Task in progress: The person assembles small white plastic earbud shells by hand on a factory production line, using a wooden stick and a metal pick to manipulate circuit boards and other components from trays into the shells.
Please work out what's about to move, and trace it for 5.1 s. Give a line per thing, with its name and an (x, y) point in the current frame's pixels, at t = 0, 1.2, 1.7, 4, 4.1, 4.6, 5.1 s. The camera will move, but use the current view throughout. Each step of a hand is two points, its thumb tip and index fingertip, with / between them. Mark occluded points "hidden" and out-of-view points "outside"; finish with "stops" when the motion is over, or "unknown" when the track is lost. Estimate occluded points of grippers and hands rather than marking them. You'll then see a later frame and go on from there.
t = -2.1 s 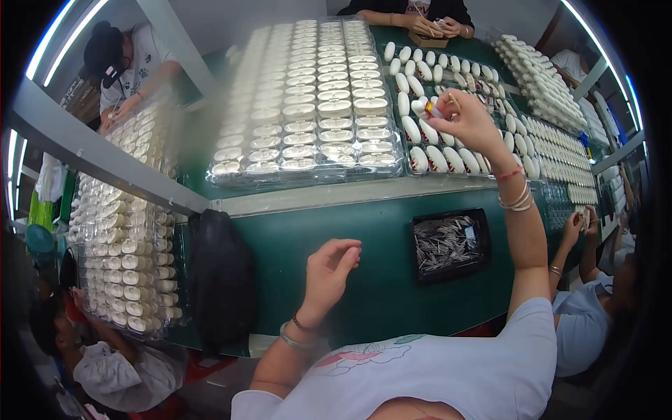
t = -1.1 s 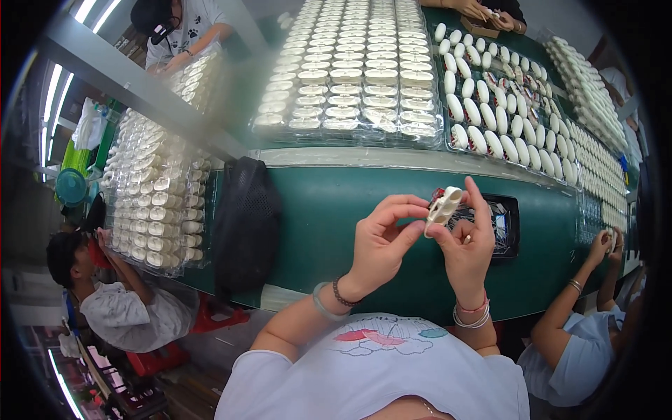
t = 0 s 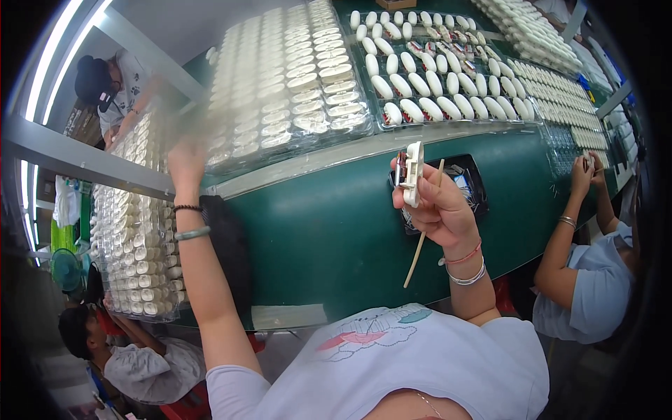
white earbud case insert with battery and circuit board: (411, 173) (379, 193) (366, 209) (363, 216) (363, 217) (364, 216) (347, 210)
white oval earbud case lid: hidden (333, 201) (345, 214) (349, 214) (351, 215) (358, 207) (351, 200)
wooden stick: (423, 229) (408, 217) (399, 233) (385, 237) (383, 238) (389, 236) (455, 207)
left hand: (197, 146)/(193, 148) (321, 202)/(334, 184) (339, 221)/(344, 195) (352, 222)/(348, 197) (352, 224)/(347, 196) (362, 231)/(357, 196) (345, 218)/(348, 192)
right hand: (422, 179)/(397, 166) (375, 210)/(380, 179) (378, 216)/(370, 188) (372, 211)/(359, 211) (373, 218)/(357, 210) (364, 223)/(368, 195) (418, 201)/(418, 193)

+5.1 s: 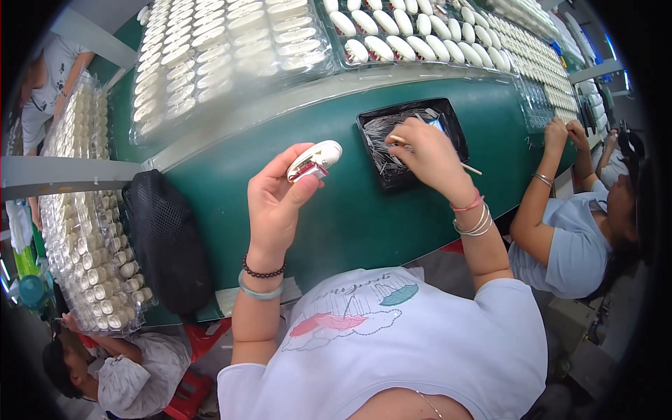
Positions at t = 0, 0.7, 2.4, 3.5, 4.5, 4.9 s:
white earbud case insert with battery and circuit board: (313, 166) (323, 171) (336, 185) (342, 193) (336, 189) (343, 194)
white oval earbud case lid: (317, 153) (327, 158) (339, 169) (347, 177) (343, 173) (349, 179)
wooden stick: (435, 155) (431, 157) (413, 185) (430, 187) (425, 187) (432, 185)
left hand: (313, 177)/(311, 143) (327, 183)/(325, 148) (349, 203)/(336, 157) (350, 211)/(342, 167) (342, 205)/(337, 164) (350, 210)/(345, 168)
right hand: (391, 149)/(391, 140) (394, 146)/(397, 143) (370, 174)/(368, 167) (389, 188)/(374, 171) (389, 182)/(382, 170) (383, 188)/(378, 182)

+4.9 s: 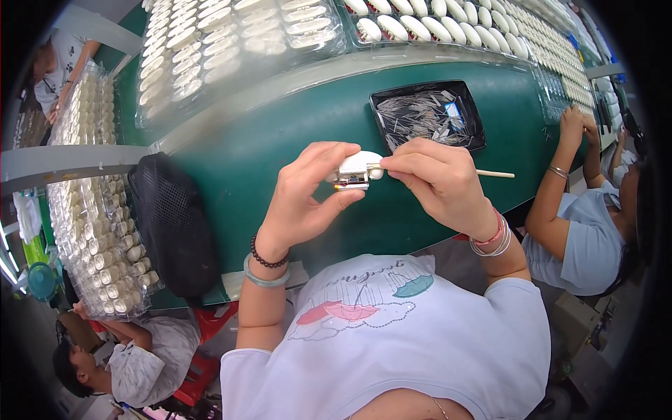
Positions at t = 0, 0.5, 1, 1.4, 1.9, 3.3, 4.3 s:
white earbud case insert with battery and circuit board: (354, 176) (356, 176) (351, 176) (357, 176) (349, 175) (337, 169) (342, 174)
white oval earbud case lid: (360, 161) (362, 161) (358, 158) (362, 161) (357, 157) (344, 150) (348, 155)
wooden stick: (448, 170) (447, 169) (462, 164) (458, 164) (467, 158) (457, 171) (462, 156)
left hand: (361, 193)/(356, 149) (364, 192)/(360, 150) (364, 194)/(353, 143) (370, 194)/(362, 150) (365, 194)/(354, 144) (351, 193)/(339, 131) (356, 197)/(346, 141)
right hand: (396, 172)/(390, 164) (395, 171)/(386, 163) (414, 172)/(396, 156) (408, 171)/(396, 167) (416, 169)/(399, 156) (424, 161)/(413, 146) (406, 168)/(387, 152)

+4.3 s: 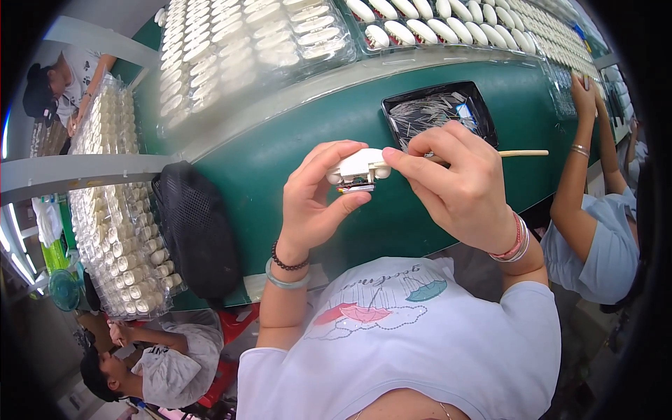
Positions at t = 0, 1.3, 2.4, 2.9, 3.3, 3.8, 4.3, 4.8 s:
white earbud case insert with battery and circuit board: (357, 177) (351, 174) (341, 152) (359, 140) outside outside outside hidden
white oval earbud case lid: (362, 160) (354, 158) (353, 142) (368, 126) outside outside outside hidden
wooden stick: (469, 155) (401, 166) (396, 149) (404, 128) (413, 41) outside outside (451, 129)
white earbud case insert with battery and circuit board: hidden hidden hidden hidden hidden hidden outside (415, 103)
left hand: (370, 199)/(358, 146) (356, 199)/(350, 139) (346, 158)/(348, 141) (345, 158)/(351, 142) (327, 151)/(336, 145) (305, 147)/(312, 141) (315, 148)/(319, 141) (269, 128)/(273, 123)
right hand: (416, 169)/(396, 154) (384, 184)/(365, 144) (368, 157)/(361, 134) (378, 148)/(372, 126) outside outside outside (411, 142)/(413, 95)

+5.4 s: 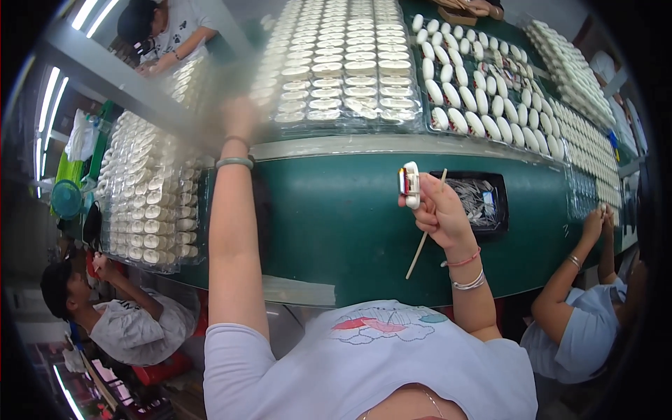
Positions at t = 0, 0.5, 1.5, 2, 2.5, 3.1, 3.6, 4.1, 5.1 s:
white earbud case insert with battery and circuit board: (410, 185) (412, 185) (415, 190) (391, 206) stops
white oval earbud case lid: hidden (353, 168) (364, 195) (370, 203) (370, 204) (371, 203) stops
left hand: (250, 110)/(249, 105) (347, 180)/(343, 158) (358, 182)/(374, 185) (363, 191)/(380, 190) (369, 198)/(380, 189) (373, 200)/(380, 191) (377, 201)/(382, 190) stops
right hand: (423, 180)/(411, 181) (419, 192)/(407, 175) (412, 205)/(414, 178) (402, 204)/(402, 197) (404, 205)/(387, 192) (400, 207)/(393, 198) stops

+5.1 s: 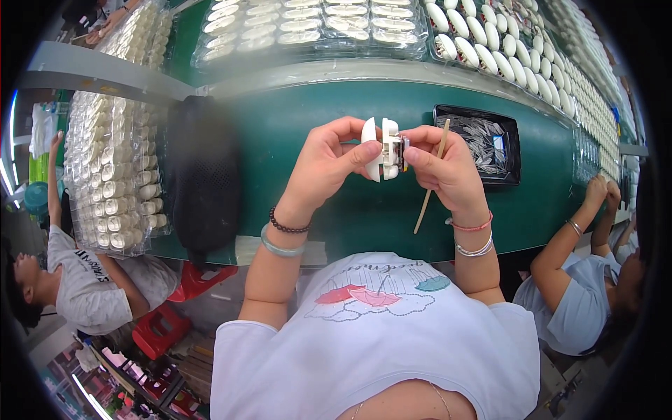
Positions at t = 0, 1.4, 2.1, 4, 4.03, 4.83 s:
wooden stick: (433, 176) (430, 184) (502, 148) (463, 205) (460, 205) (476, 172)
white earbud case insert with battery and circuit board: (393, 149) (391, 167) (380, 147) (404, 175) (403, 175) (404, 181)
white oval earbud case lid: (371, 148) (385, 156) (389, 140) (412, 160) (412, 160) (410, 166)
left hand: (378, 144)/(381, 133) (382, 155)/(390, 150) (377, 154)/(387, 133) (408, 192)/(412, 148) (408, 193)/(412, 148) (406, 198)/(414, 156)
right hand: (407, 150)/(395, 141) (389, 179)/(388, 139) (469, 150)/(464, 136) (451, 179)/(451, 173) (449, 179)/(449, 173) (439, 183)/(435, 168)

